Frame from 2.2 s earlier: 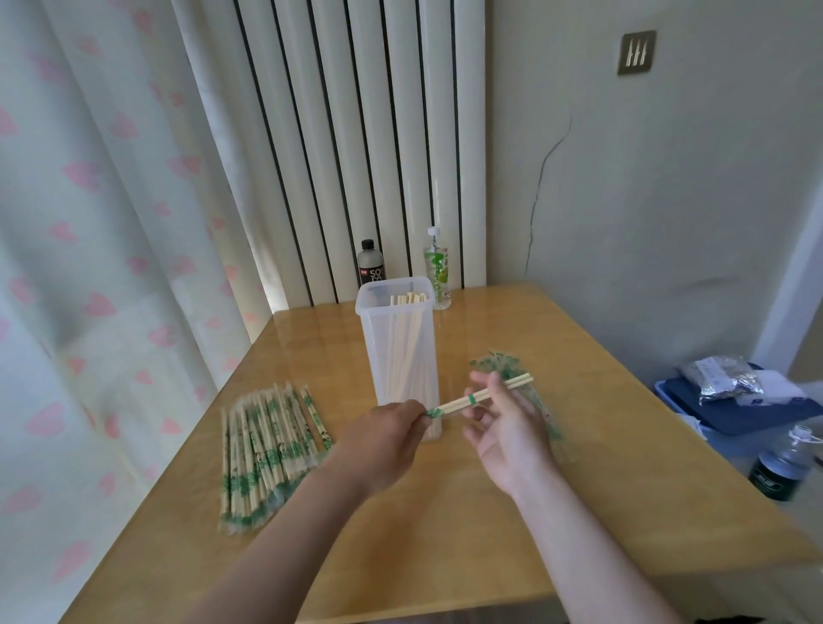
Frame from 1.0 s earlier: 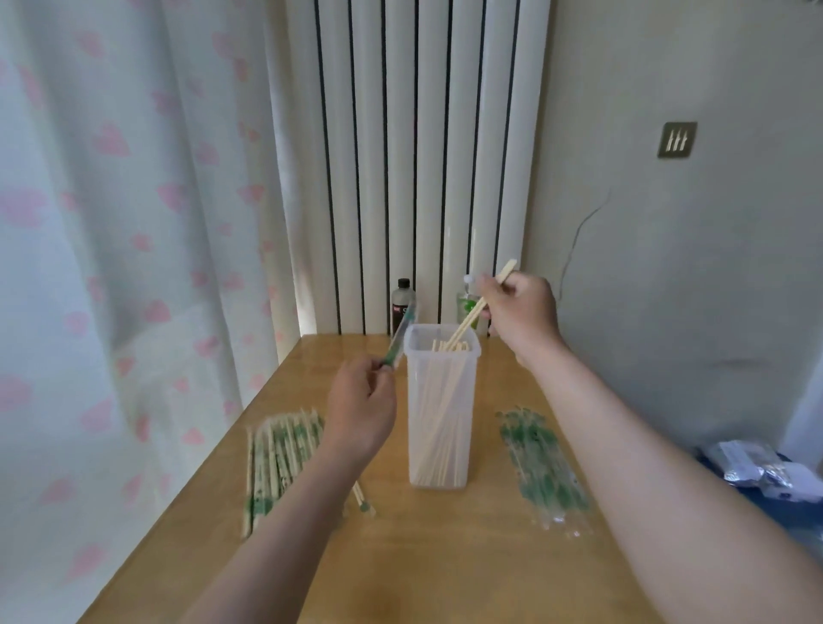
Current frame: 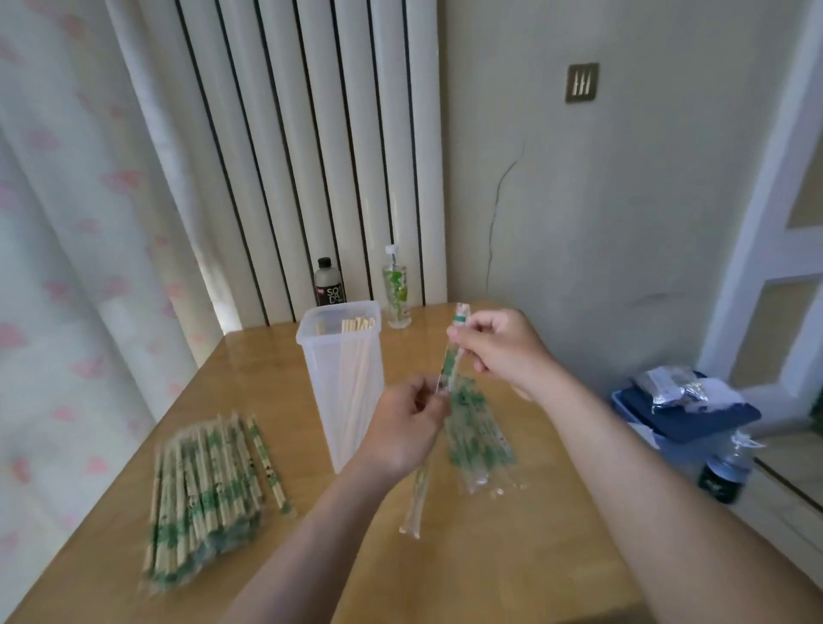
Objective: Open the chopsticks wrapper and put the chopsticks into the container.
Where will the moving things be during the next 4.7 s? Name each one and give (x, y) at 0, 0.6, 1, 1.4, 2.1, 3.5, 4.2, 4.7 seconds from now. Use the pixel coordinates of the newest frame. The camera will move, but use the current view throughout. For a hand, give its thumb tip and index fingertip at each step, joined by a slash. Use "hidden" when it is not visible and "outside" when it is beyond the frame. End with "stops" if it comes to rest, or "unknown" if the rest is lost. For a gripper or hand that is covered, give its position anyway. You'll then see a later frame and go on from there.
clear green-printed chopstick wrapper: (436, 412) (459, 430) hidden hidden hidden hidden hidden hidden
pair of wooden chopsticks: (266, 464) (266, 464) (266, 464) (266, 464) (266, 464) (284, 461) (318, 441) (338, 432)
clear green-printed chopstick wrapper: (266, 464) (266, 464) (266, 464) (266, 464) (266, 464) (282, 462) (314, 442) (333, 434)
left hand: (441, 391)/(449, 401) (458, 395)/(453, 397) (461, 390)/(458, 403) (451, 404)/(454, 413) (226, 512)/(217, 499) (225, 531)/(213, 520) (300, 454)/(284, 462) (318, 440)/(301, 459)
right hand: (449, 329)/(457, 349) (531, 411)/(540, 429) (532, 411)/(538, 429) (511, 405)/(509, 419) (284, 496)/(289, 497) (321, 476)/(308, 471) (381, 415)/(378, 416) (401, 405)/(392, 411)

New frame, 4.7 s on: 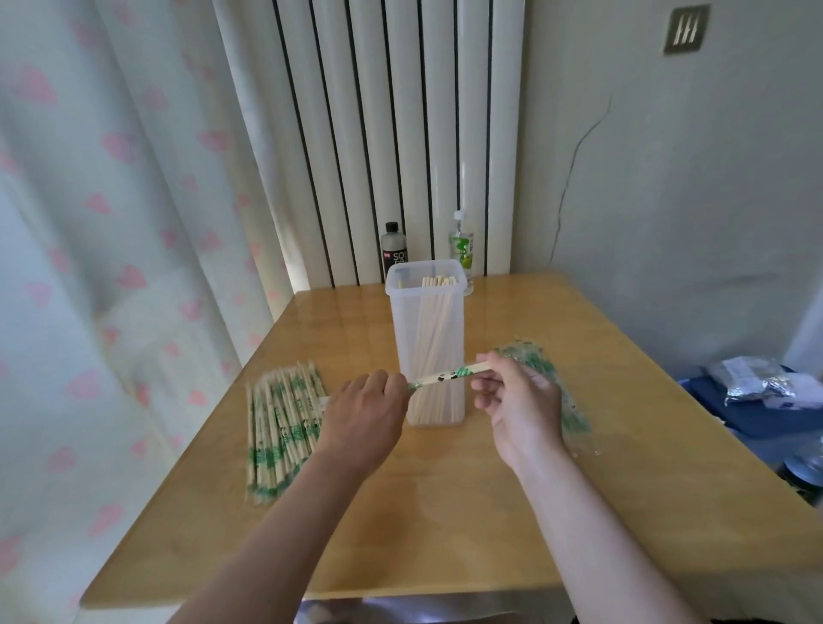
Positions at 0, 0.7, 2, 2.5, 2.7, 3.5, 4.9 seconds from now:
pair of wooden chopsticks: (418, 382) (454, 370) (530, 373) (500, 227) (454, 259) hidden hidden
clear green-printed chopstick wrapper: (414, 383) (419, 379) (370, 363) (383, 293) (378, 299) (482, 321) hidden
left hand: (402, 387)/(385, 403) (383, 403)/(385, 403) (410, 338)/(395, 358) (377, 295)/(376, 325) (369, 304)/(370, 334) (488, 324)/(494, 345) (516, 367)/(517, 374)
right hand: (483, 360)/(473, 366) (464, 360)/(460, 368) (593, 365)/(581, 372) (554, 187)/(538, 201) (476, 208)/(472, 239) (493, 283)/(490, 285) (616, 392)/(610, 396)

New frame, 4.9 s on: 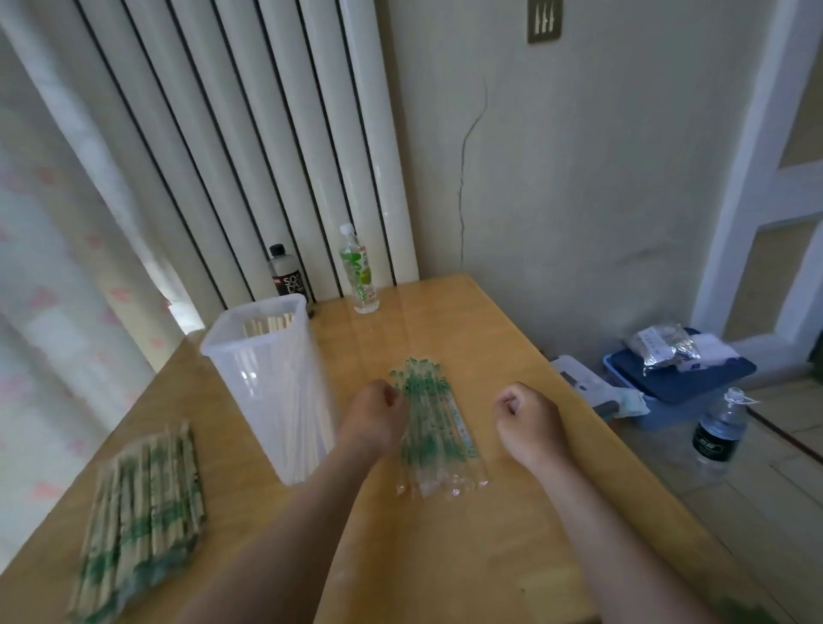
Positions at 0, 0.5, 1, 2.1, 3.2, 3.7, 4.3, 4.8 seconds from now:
pair of wooden chopsticks: hidden hidden (148, 502) (181, 514) (314, 445) (320, 448) (385, 410) (345, 316)
clear green-printed chopstick wrapper: hidden hidden (148, 502) (181, 514) (284, 460) (265, 482) (163, 498) (184, 371)
left hand: (394, 397)/(398, 405) (291, 467)/(303, 471) (121, 563)/(110, 523) (154, 553)/(140, 511) (268, 475)/(258, 489) (296, 470)/(295, 444) (230, 437)/(218, 468) (187, 368)/(193, 409)
right hand: (502, 406)/(495, 413) (324, 437)/(328, 460) (185, 518)/(175, 535) (235, 496)/(235, 488) (332, 412)/(306, 435) (317, 425)/(297, 448) (440, 383)/(407, 402) (393, 278)/(358, 306)

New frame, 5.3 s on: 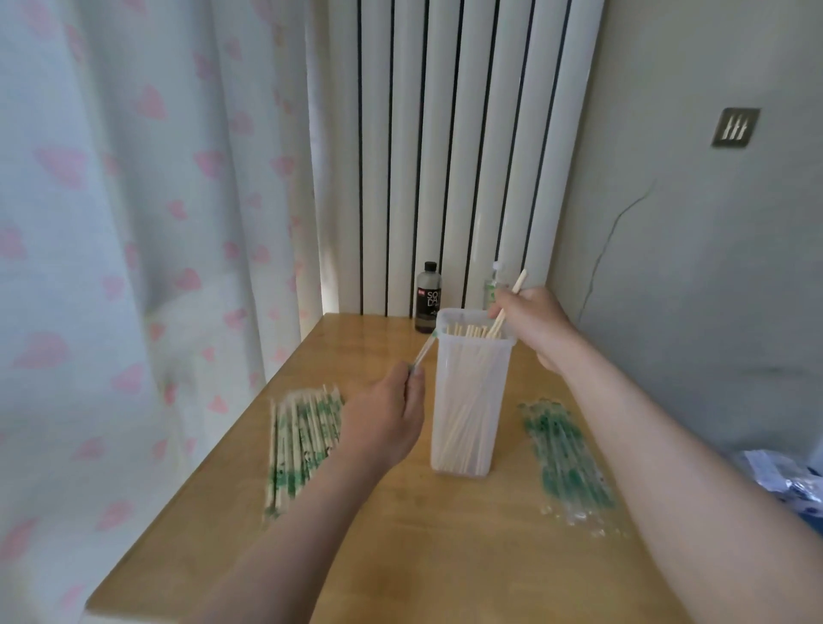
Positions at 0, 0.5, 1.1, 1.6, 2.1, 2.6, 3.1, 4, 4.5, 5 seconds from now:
clear green-printed chopstick wrapper: (417, 364) (455, 390) (564, 437) (548, 449) hidden hidden hidden hidden hidden hidden
pair of wooden chopsticks: hidden hidden hidden hidden hidden hidden hidden (347, 439) (360, 447) (382, 431)
clear green-printed chopstick wrapper: hidden hidden hidden hidden hidden hidden hidden (347, 439) (360, 447) (382, 431)
left hand: (417, 368)/(413, 394) (458, 394)/(452, 422) (578, 417)/(584, 435) (544, 416)/(546, 416) (542, 427)/(543, 433) (550, 444)/(556, 461) (371, 444)/(366, 459) (326, 482)/(317, 461) stops
right hand: (499, 290)/(489, 315) (528, 299)/(513, 308) (588, 385)/(596, 397) (630, 454)/(629, 467) (630, 457)/(626, 467) (581, 463)/(580, 479) (400, 473)/(401, 491) (382, 474)/(377, 487) (401, 482)/(372, 466) (421, 467)/(410, 459)

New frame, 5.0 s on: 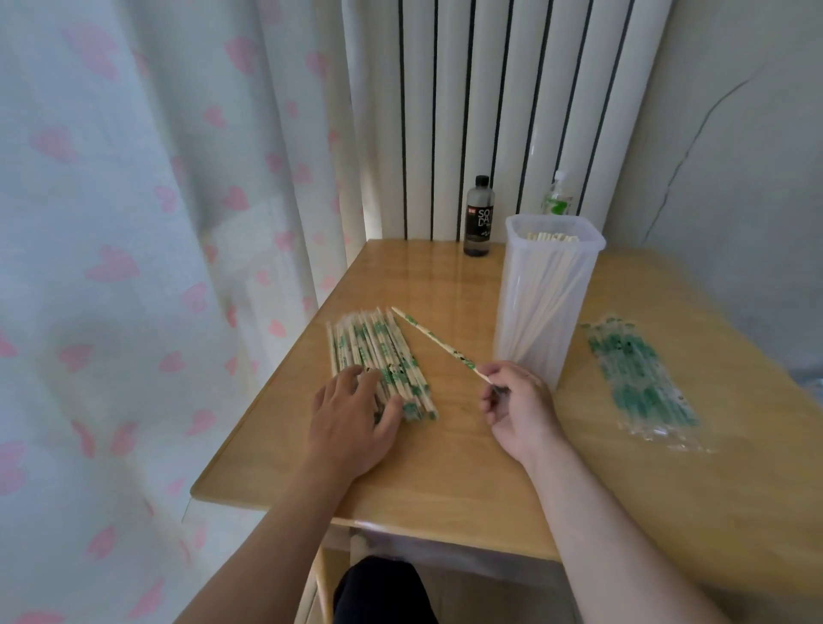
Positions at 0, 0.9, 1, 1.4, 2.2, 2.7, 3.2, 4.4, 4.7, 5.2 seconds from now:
pair of wooden chopsticks: (446, 347) (467, 378) (468, 378) (493, 368) (627, 360) (722, 344) (663, 165) hidden hidden hidden
clear green-printed chopstick wrapper: (446, 347) (460, 381) (460, 381) (455, 378) (574, 365) (529, 285) (497, 220) (643, 347) (646, 354) (621, 379)
left hand: (397, 396)/(380, 378) (464, 381)/(444, 396) (465, 383)/(444, 397) (456, 377)/(435, 393) (578, 365)/(563, 366) (540, 281)/(538, 307) (494, 228)/(509, 243) (664, 321)/(661, 331) (648, 325)/(640, 325) (634, 342)/(637, 351)
right hand: (487, 382)/(477, 374) (483, 366)/(470, 367) (489, 363)/(477, 365) (496, 361)/(485, 362) (677, 347)/(659, 349) (793, 347)/(777, 347) (731, 118)/(713, 137) (736, 291)/(716, 315) (724, 377)/(743, 400) (718, 377)/(717, 397)

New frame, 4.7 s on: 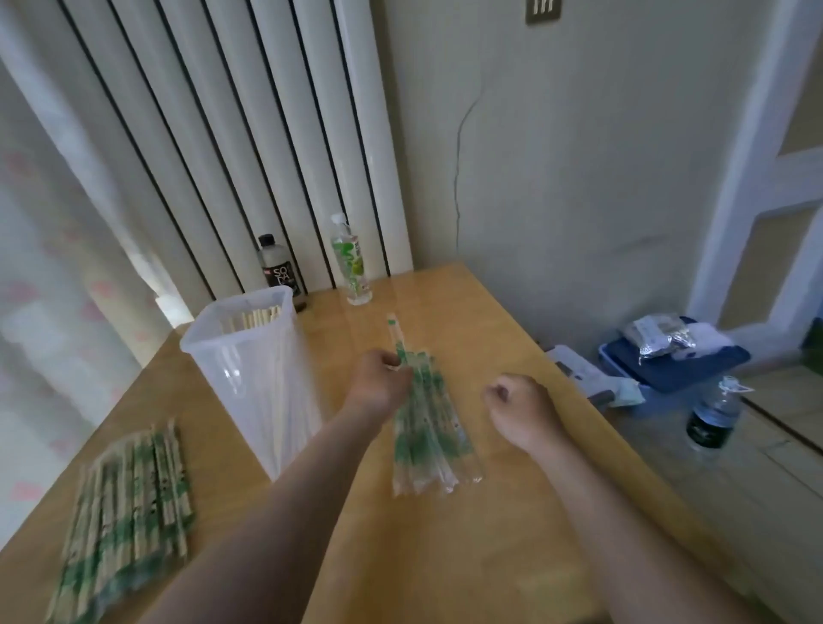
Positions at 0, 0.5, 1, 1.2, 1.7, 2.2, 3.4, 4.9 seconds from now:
clear green-printed chopstick wrapper: (414, 392) (408, 421) hidden hidden hidden hidden hidden hidden
pair of wooden chopsticks: hidden hidden hidden hidden (137, 509) (154, 495) (274, 434) (396, 409)
clear green-printed chopstick wrapper: hidden hidden hidden hidden (137, 509) (154, 495) (260, 443) (174, 465)
left hand: (407, 363)/(402, 364) (413, 377)/(414, 388) (377, 410)/(383, 421) (320, 443)/(331, 451) (123, 549)/(114, 516) (115, 572)/(109, 533) (243, 460)/(222, 478) (209, 414)/(190, 441)
right hand: (489, 389)/(502, 410) (485, 390)/(489, 411) (444, 385)/(443, 405) (353, 412)/(350, 430) (177, 528)/(181, 531) (193, 527)/(202, 534) (291, 391)/(253, 427) (453, 377)/(422, 401)

